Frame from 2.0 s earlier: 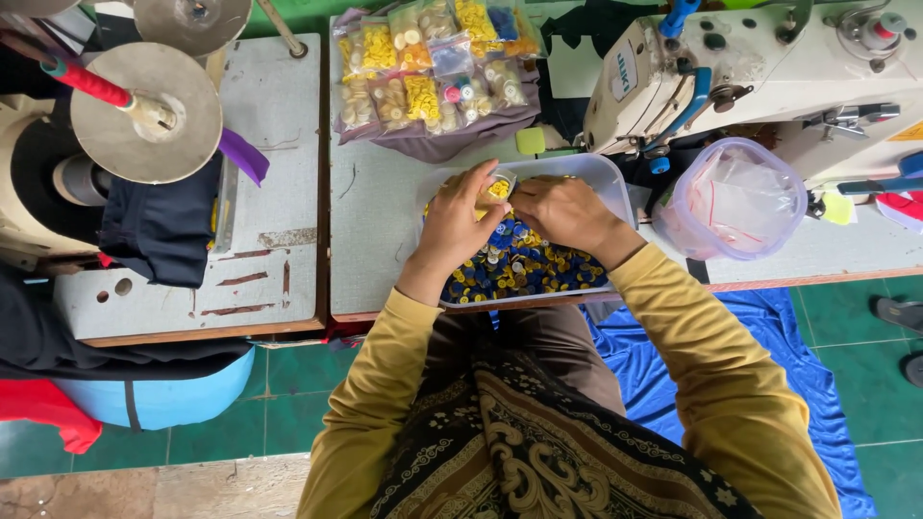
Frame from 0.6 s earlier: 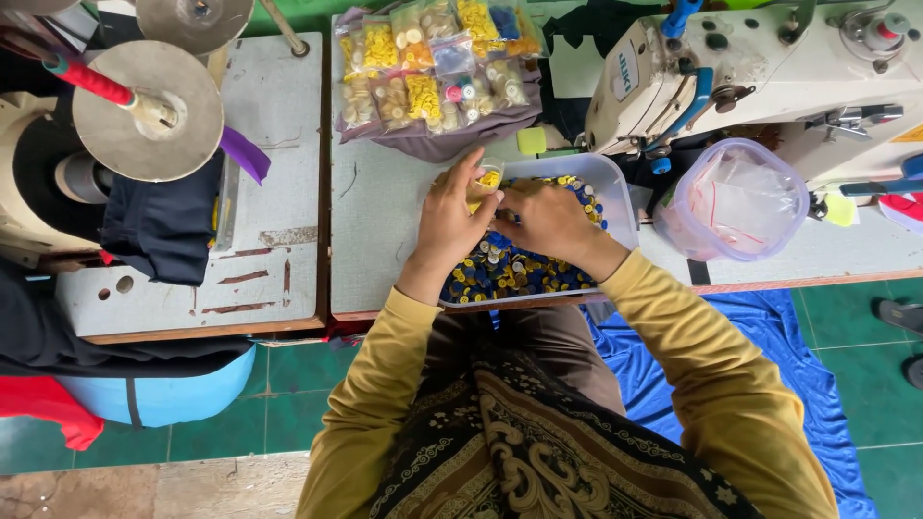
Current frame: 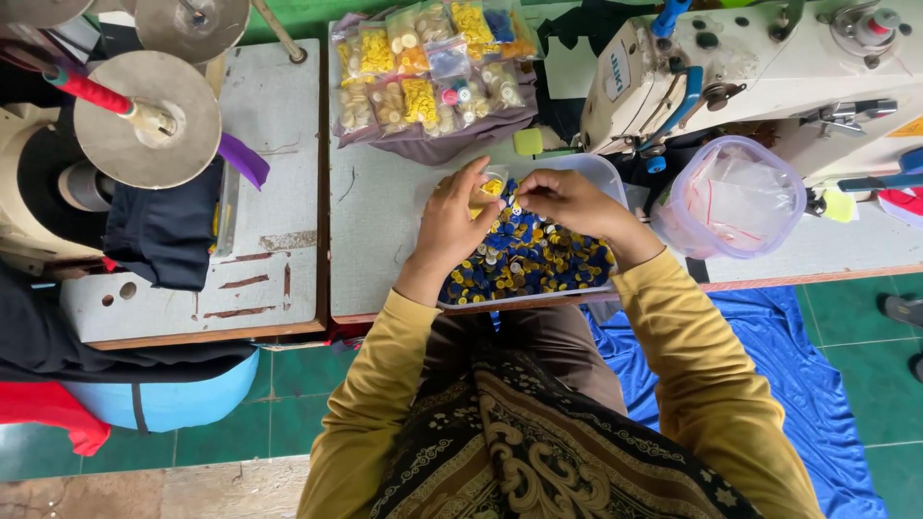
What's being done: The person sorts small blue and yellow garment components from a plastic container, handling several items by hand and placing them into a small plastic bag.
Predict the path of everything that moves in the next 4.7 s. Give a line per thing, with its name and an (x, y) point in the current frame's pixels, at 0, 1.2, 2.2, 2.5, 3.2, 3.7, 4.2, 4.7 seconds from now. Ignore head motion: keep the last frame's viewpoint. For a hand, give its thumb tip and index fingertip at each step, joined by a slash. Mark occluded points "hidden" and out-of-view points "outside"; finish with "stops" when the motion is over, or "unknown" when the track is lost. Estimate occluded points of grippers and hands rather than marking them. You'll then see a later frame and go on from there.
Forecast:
small clear bag of yellow buttons: (487, 192) (493, 195) (500, 200) (510, 201) (508, 206) stops
left hand: (503, 203)/(489, 159) (508, 209)/(498, 163) (507, 195)/(506, 151) (503, 177)/(501, 124) (509, 188)/(516, 183) (509, 185)/(512, 184) (508, 192)/(510, 186) (510, 197)/(509, 190)
right hand: (524, 200)/(516, 203) (550, 235)/(553, 236) (542, 168)/(526, 142) (528, 194)/(512, 160) (523, 186)/(524, 180) (524, 187)/(525, 189) (527, 192)/(525, 188) (525, 196)/(523, 193)

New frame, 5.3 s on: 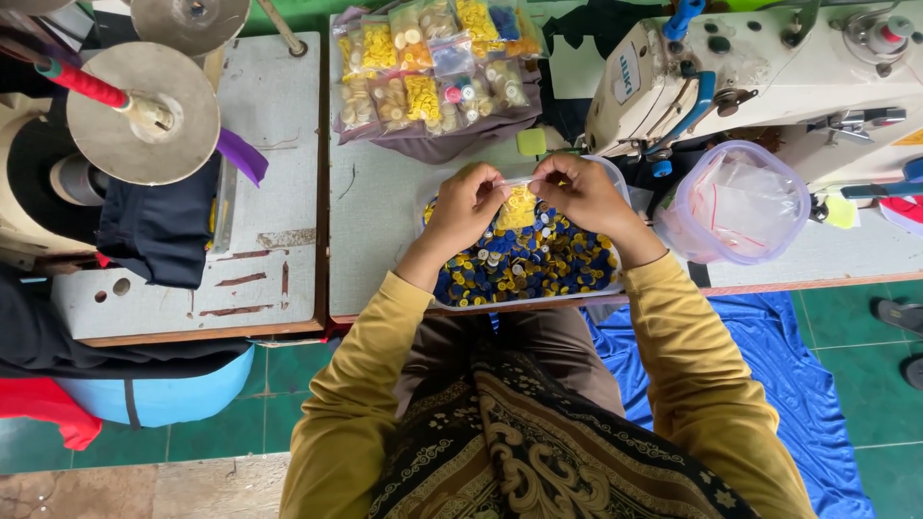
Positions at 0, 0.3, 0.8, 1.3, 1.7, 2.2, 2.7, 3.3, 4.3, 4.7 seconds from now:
small clear bag of yellow buttons: (515, 206) (514, 205) (516, 212) (516, 211) (521, 190) (509, 166) (514, 78) (494, 78) (492, 76) (496, 84)
left hand: (506, 191)/(502, 186) (507, 191)/(506, 187) (508, 198)/(510, 193) (511, 194)/(506, 192) (530, 214)/(519, 187) (524, 183)/(508, 173) (519, 212)/(513, 182) (499, 228)/(509, 206) (500, 243)/(504, 220) (492, 244)/(500, 218)
right hand: (533, 186)/(534, 181) (529, 187)/(530, 181) (523, 202)/(521, 194) (527, 197)/(527, 196) (537, 181)/(534, 181) (508, 211)/(502, 178) (519, 101)/(522, 95) (507, 87)/(515, 73) (459, 125)/(446, 96) (473, 136)/(447, 114)

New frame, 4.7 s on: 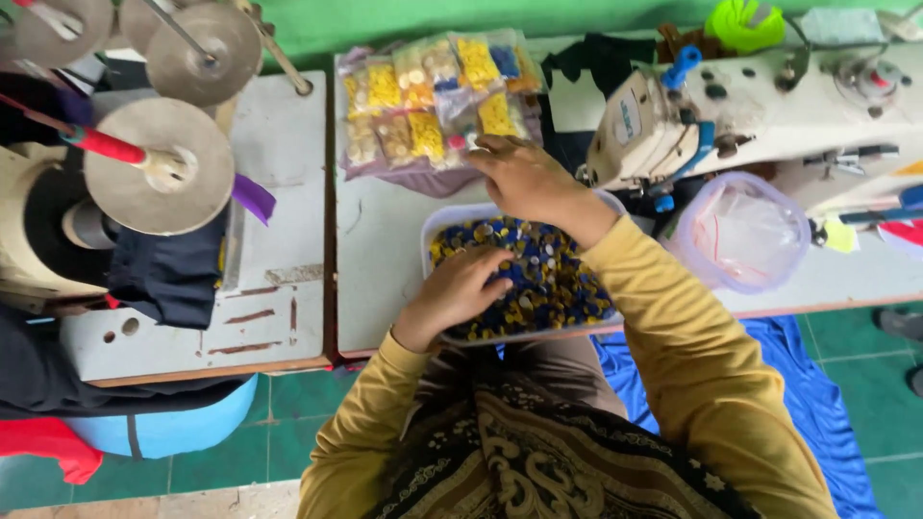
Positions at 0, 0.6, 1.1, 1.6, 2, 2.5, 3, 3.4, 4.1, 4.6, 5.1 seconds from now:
small clear zip bag: hidden hidden hidden hidden (636, 264) (532, 244) (532, 255) (527, 245) (506, 225) (499, 223) (518, 233)
left hand: (508, 282)/(516, 256) (525, 301)/(520, 271) (522, 286)/(519, 261) (524, 287)/(520, 262) (562, 294)/(558, 252) (534, 237)/(528, 236) (556, 269)/(537, 257) (547, 258)/(537, 210) (525, 232)/(510, 201) (524, 228)/(502, 193) (531, 248)/(521, 207)
right hand: (489, 178)/(463, 158) (566, 291)/(551, 283) (724, 241)/(731, 217) (737, 232)/(727, 222) (622, 236)/(623, 227) (551, 240)/(549, 203) (553, 240)/(536, 248) (537, 238)/(526, 225) (550, 248)/(540, 246) (536, 270)/(525, 270) (557, 236)/(547, 233)

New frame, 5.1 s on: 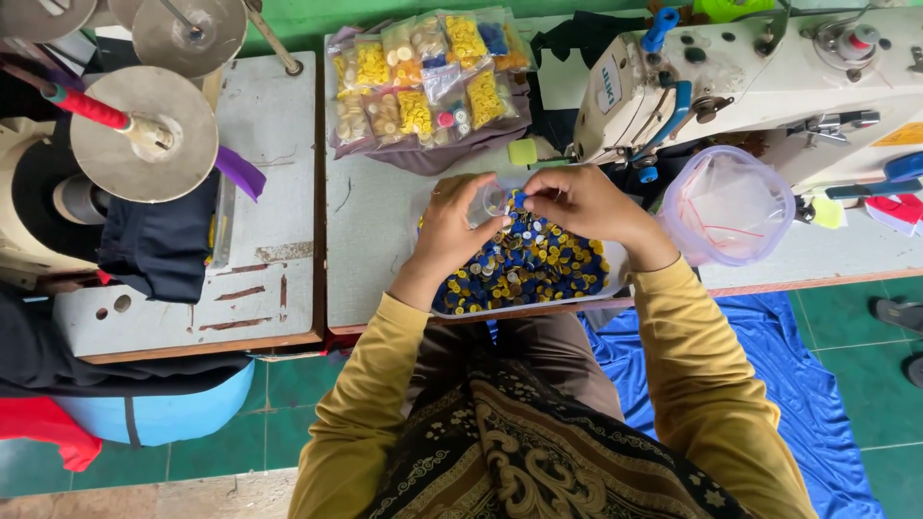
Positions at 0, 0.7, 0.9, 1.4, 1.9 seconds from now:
small clear zip bag: (490, 203) (472, 189) stops
left hand: (504, 219)/(493, 176) (499, 198)/(473, 159) (499, 198)/(473, 161) (499, 200)/(473, 162) (494, 202)/(477, 168)
right hand: (528, 205)/(519, 201) (519, 207)/(513, 210) (517, 216)/(512, 215) (511, 202)/(499, 206) (502, 213)/(504, 208)

